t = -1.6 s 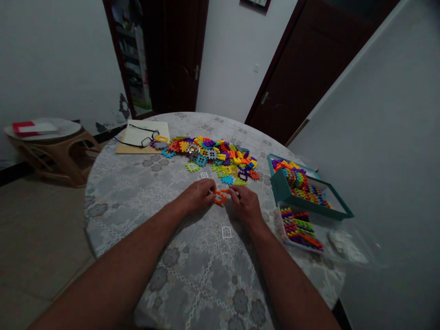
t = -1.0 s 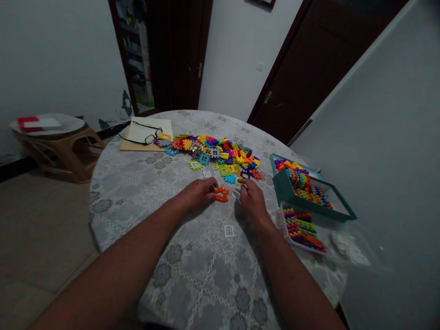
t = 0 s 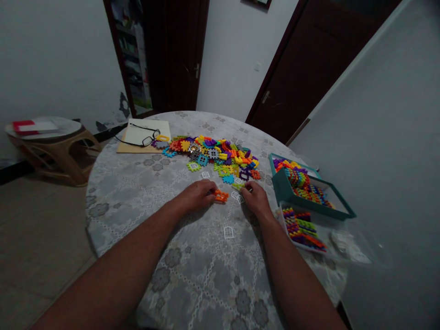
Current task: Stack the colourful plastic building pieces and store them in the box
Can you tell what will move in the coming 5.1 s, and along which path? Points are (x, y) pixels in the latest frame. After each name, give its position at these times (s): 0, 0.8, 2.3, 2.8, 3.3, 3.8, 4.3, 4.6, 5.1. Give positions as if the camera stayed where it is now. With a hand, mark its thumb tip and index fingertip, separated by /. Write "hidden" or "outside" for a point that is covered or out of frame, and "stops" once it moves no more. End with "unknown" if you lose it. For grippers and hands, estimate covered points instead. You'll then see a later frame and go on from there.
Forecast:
orange square frame piece: (221, 194) (208, 170) (212, 180) (216, 190) (216, 191) (218, 196) (220, 207) stops
lime green triangle piece: (239, 186) (216, 199) (304, 226) (306, 229) stops
white window insert: (228, 233) (228, 233) (228, 233) (229, 232) (228, 230) (242, 198) (240, 197) (227, 197) (219, 195)
white window insert: (236, 195) (236, 195) (236, 195) (236, 195) (236, 195) (236, 195) (236, 195) (225, 196) (219, 195)
left hand: (212, 197)/(215, 197) (203, 174)/(201, 174) (208, 184)/(206, 182) (212, 191)/(212, 190) (211, 193)/(211, 192) (215, 197)/(216, 191) (219, 205)/(220, 202) (221, 203)/(225, 195) (219, 199)/(221, 198)
right hand: (243, 189)/(242, 188) (222, 196)/(220, 189) (313, 221)/(311, 219) (234, 236)/(230, 226) (231, 233)/(230, 230) (240, 201)/(238, 195) (240, 201)/(241, 200) (228, 199)/(230, 200) (217, 199)/(223, 201)

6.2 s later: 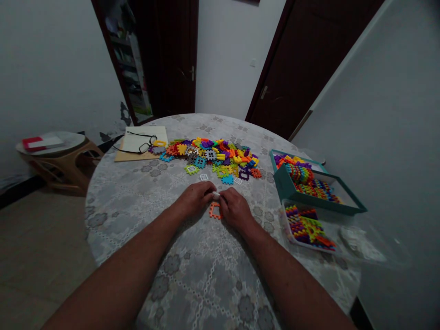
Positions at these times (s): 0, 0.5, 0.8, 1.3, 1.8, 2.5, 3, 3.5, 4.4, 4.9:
white window insert: (203, 177) (203, 177) (203, 177) (203, 177) (203, 177) (203, 177) (203, 177) (203, 177) (210, 193) hidden
white arched window insert: (238, 182) (236, 181) (237, 180) (238, 180) (238, 181) (230, 180) (209, 186) hidden hidden hidden
left hand: (213, 196)/(217, 193) (212, 196)/(215, 195) (207, 192)/(210, 192) (208, 194)/(210, 193) (208, 195)/(211, 194) (208, 194)/(211, 193) (205, 195)/(210, 190) (206, 197)/(208, 196) (205, 197)/(208, 195) (207, 194)/(211, 187)
right hand: (221, 197)/(218, 198) (236, 189)/(233, 182) (238, 182)/(239, 181) (238, 182)/(241, 184) (240, 185)/(241, 184) (229, 183)/(226, 182) (217, 194)/(208, 185) (209, 182)/(206, 172) (215, 190)/(216, 192) (211, 197)/(207, 185)

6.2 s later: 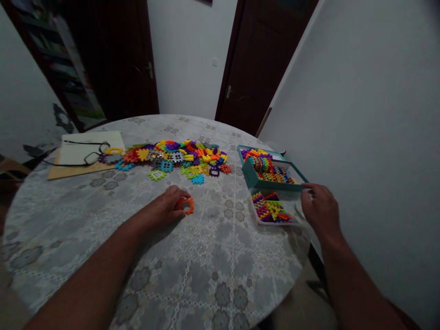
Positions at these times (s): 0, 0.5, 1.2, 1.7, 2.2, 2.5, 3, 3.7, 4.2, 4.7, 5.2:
orange square frame piece: (187, 205) (183, 198) (183, 200) (183, 200) (183, 198) (181, 196) (182, 196) (159, 182) stops
dark purple square frame piece: (214, 171) (214, 171) (214, 171) (212, 183) hidden hidden hidden hidden (206, 216) stops
bunch of colourful building pieces: (201, 159) (201, 159) (204, 165) (201, 174) (198, 184) (192, 193) (198, 197) (181, 195) stops
orange ridged tube piece: hidden hidden hidden hidden (207, 197) (181, 221) stops
orange ridged tube piece: hidden hidden hidden hidden (218, 201) (216, 211) (213, 210) (197, 219) (209, 193) (206, 197) (211, 198)
left hand: (184, 213)/(190, 201) (180, 200)/(187, 194) (179, 201)/(186, 196) (179, 199)/(186, 194) (179, 197)/(185, 195) (178, 195)/(183, 192) (180, 195)/(183, 192) (160, 184)/(164, 179) (150, 181)/(153, 176) (152, 182)/(156, 177) (154, 182)/(158, 177)
right hand: (301, 192)/(298, 187) (207, 143)/(210, 142) (200, 145)/(204, 148) (198, 157)/(203, 157) (196, 173)/(202, 171) (194, 182)/(190, 171) (214, 189)/(215, 186) (207, 212)/(196, 206) (209, 199)/(208, 190) (204, 200)/(203, 190) (204, 196)/(207, 199)

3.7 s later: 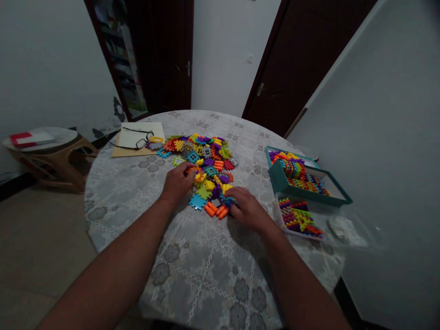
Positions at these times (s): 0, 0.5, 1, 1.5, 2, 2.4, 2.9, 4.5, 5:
orange ridged tube piece: (210, 209) (210, 209) (210, 209) (210, 209) (210, 209) (206, 210) (200, 213) hidden hidden
orange ridged tube piece: (223, 211) (236, 188) (231, 192) (237, 193) hidden hidden hidden hidden hidden
left hand: (193, 172)/(196, 168) (185, 169)/(187, 164) (186, 169)/(189, 166) (188, 170)/(191, 166) stops
right hand: (232, 206)/(223, 199) (235, 194)/(235, 185) (230, 194)/(229, 184) (230, 190)/(233, 194) (217, 199)/(209, 191) (211, 208)/(205, 202) (207, 215)/(203, 213) unknown

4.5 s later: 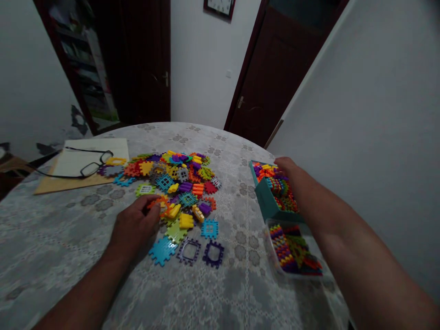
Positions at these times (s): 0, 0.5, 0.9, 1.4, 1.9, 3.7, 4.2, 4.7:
orange square frame piece: (159, 206) (162, 206) (166, 207) (157, 202) (157, 203) (175, 217) (173, 210) (173, 213)
purple ridged tube piece: (204, 209) (204, 209) (203, 213) (211, 218) hidden hidden hidden hidden
yellow ridged tube piece: (186, 221) (186, 221) (186, 221) (186, 221) (191, 224) hidden (209, 202) (226, 187)
left hand: (159, 206)/(160, 202) (158, 206)/(164, 200) (163, 208)/(168, 202) (153, 203)/(158, 195) (154, 203)/(157, 199) (171, 220)/(178, 213) (167, 213)/(169, 207) (168, 214)/(169, 210)

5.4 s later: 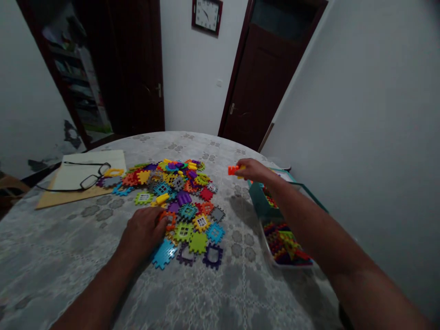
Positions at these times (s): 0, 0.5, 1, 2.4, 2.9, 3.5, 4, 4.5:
orange square frame piece: (168, 220) (166, 222) (169, 222) (147, 208) (145, 207) (141, 206) stops
yellow ridged tube piece: (241, 170) (258, 171) (272, 173) hidden hidden hidden hidden hidden
orange ridged tube piece: (233, 171) (269, 170) (264, 172) hidden hidden hidden hidden hidden
purple ridged tube piece: (184, 198) (184, 198) (184, 198) (172, 202) hidden hidden hidden (284, 177)
yellow ridged tube piece: (162, 198) (162, 198) (162, 198) (159, 203) (166, 201) (175, 198) (236, 182) (275, 172)
left hand: (167, 217)/(166, 215) (165, 218)/(164, 219) (166, 218)/(166, 217) (143, 209)/(147, 206) unknown
right hand: (236, 176)/(237, 174) (267, 165)/(272, 163) (263, 160)/(262, 159) (166, 209)/(161, 198) (163, 207)/(160, 203) (174, 208)/(172, 197) (269, 162)/(272, 162) (283, 154)/(283, 155)

